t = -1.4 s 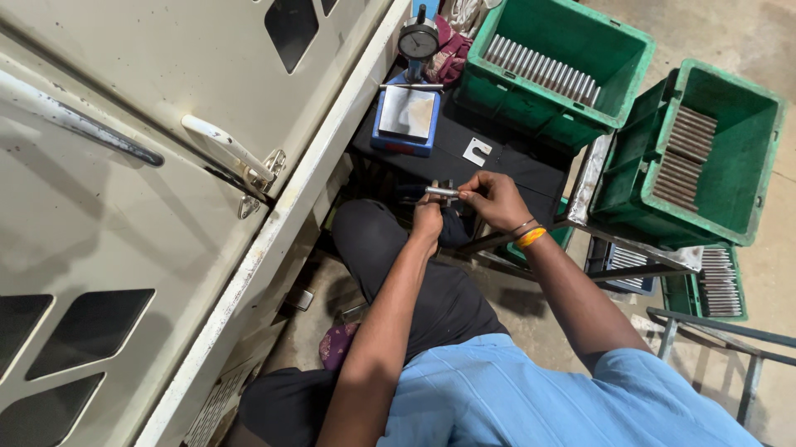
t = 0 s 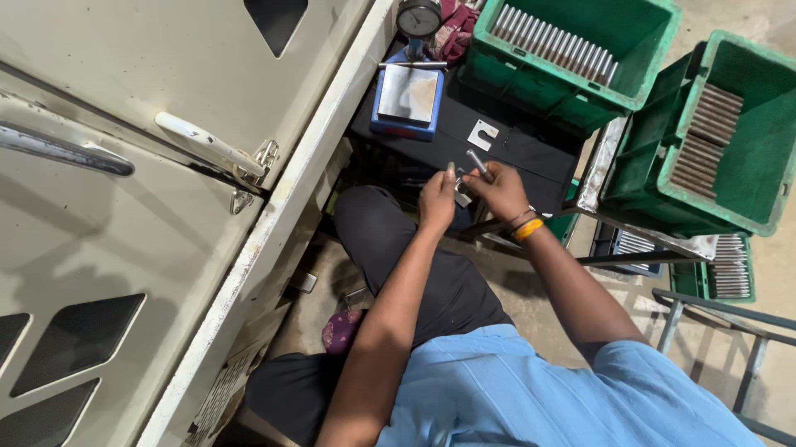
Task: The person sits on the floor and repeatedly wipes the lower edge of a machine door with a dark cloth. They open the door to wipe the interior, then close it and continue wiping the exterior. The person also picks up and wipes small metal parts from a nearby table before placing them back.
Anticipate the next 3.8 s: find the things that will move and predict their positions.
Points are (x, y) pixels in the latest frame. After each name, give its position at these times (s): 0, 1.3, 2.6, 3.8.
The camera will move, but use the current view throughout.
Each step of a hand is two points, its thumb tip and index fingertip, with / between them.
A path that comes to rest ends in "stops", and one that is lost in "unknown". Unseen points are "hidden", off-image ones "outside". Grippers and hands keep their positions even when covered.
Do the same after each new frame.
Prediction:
U-shaped metal snap gauge: (460, 186) (533, 149) stops
left hand: (453, 169)/(455, 182) (458, 165)/(454, 172) (460, 171)/(458, 176) outside/(191, 432)
right hand: (467, 176)/(475, 180) (633, 9)/(629, 19) (615, 25)/(625, 22) outside

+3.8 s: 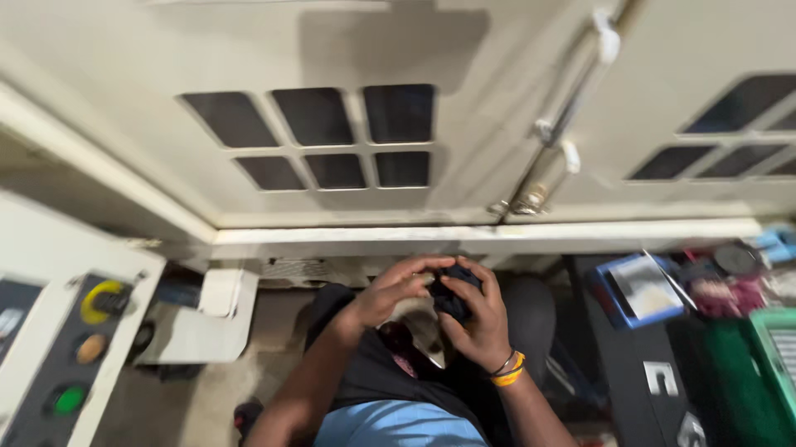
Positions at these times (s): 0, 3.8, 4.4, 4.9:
dark cloth: (453, 288) hidden (433, 299) (392, 299)
right hand: (443, 311)/(446, 277) (401, 293)/(387, 268) (428, 311)/(428, 287) (390, 316)/(386, 276)

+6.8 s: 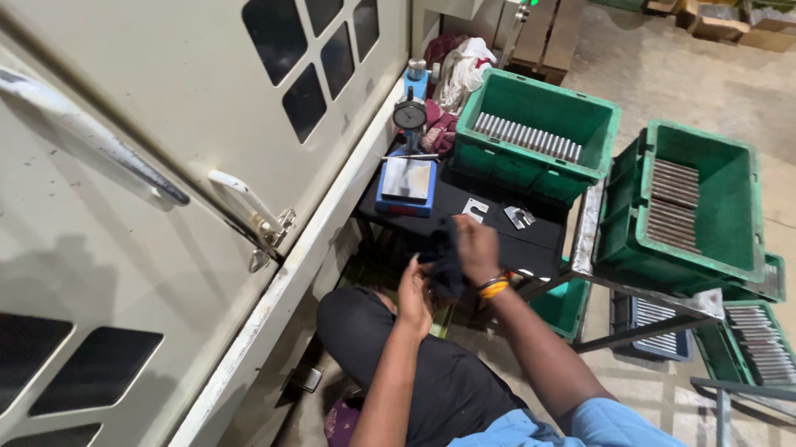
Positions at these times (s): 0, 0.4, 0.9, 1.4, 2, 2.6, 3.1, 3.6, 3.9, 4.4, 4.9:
dark cloth: (442, 258) (542, 230) (544, 242) (435, 265) (424, 264) (423, 265) (421, 262) (426, 265) (428, 267) (435, 277) (438, 267)
maroon and pink patterned cloth: (438, 128) (438, 128) (438, 128) (438, 128) (447, 109) outside (503, 183) (500, 227) (496, 220) (454, 239) (514, 225)
left hand: (409, 265)/(430, 264) (428, 268)/(441, 277) (444, 267)/(448, 274) (419, 254)/(435, 243) (407, 259)/(415, 249) (403, 259)/(412, 246) (397, 258)/(413, 246) (406, 257)/(419, 246) (412, 260)/(429, 249) (415, 264)/(427, 252) (404, 266)/(421, 249)
right hand: (460, 215)/(456, 218) (561, 201)/(560, 193) (545, 233)/(551, 216) (461, 195)/(460, 185) (455, 87)/(459, 88) outside (563, 69)/(553, 73) (550, 155)/(555, 152) (554, 147)/(547, 149) (459, 248)/(450, 214) (524, 217)/(519, 183)

